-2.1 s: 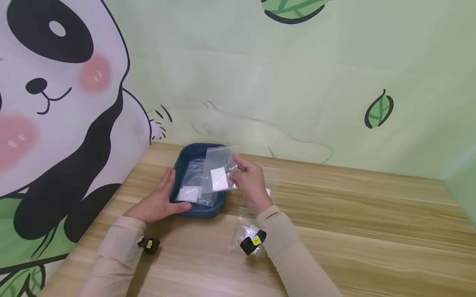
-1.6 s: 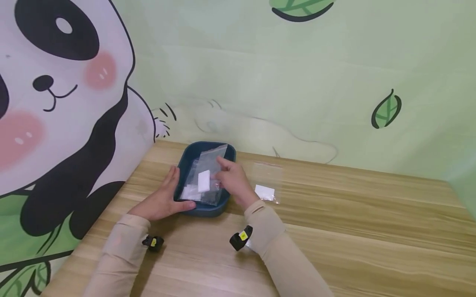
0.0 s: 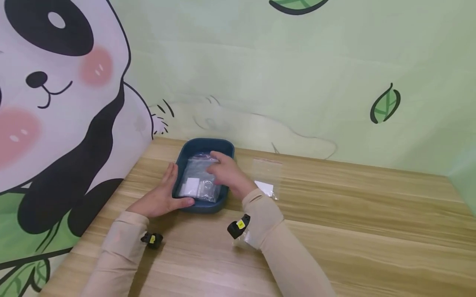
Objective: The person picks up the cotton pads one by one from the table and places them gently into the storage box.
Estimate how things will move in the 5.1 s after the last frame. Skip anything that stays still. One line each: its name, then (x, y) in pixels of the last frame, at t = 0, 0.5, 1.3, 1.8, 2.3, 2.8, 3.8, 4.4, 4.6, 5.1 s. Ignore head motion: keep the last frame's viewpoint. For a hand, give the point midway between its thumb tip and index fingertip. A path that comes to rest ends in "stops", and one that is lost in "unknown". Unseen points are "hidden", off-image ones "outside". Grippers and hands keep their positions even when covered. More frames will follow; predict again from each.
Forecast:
right hand: (208, 160) (232, 160) (282, 176) (274, 176) (271, 178) (273, 180) (273, 178) (273, 176) (273, 174) (270, 169)

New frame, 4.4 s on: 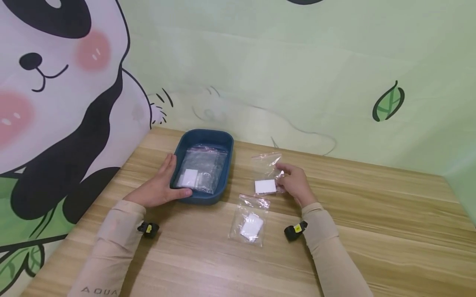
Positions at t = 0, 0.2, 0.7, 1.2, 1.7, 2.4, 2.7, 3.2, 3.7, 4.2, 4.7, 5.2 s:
clear zip bag with white cotton pad: (268, 175) (267, 173) (264, 166) (253, 157) (232, 153) (207, 156) (198, 161) (196, 166) (197, 167) stops
right hand: (272, 171) (271, 169) (268, 164) (258, 157) (239, 154) (216, 154) (207, 158) (202, 163) (200, 159) (205, 154) (222, 156) (258, 175)

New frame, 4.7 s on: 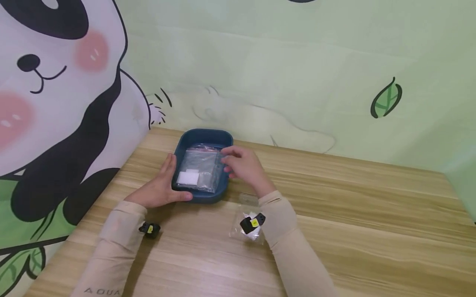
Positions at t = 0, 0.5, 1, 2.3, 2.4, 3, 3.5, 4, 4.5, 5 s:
clear zip bag with white cotton pad: (248, 219) (248, 219) (248, 219) (255, 214) (257, 211) (255, 209) (254, 197) (248, 177) (228, 163) (209, 160)
right hand: (221, 156) (258, 174) (263, 192) (260, 193) (262, 189) (256, 191) (258, 181) (254, 163) (235, 154) (217, 148)

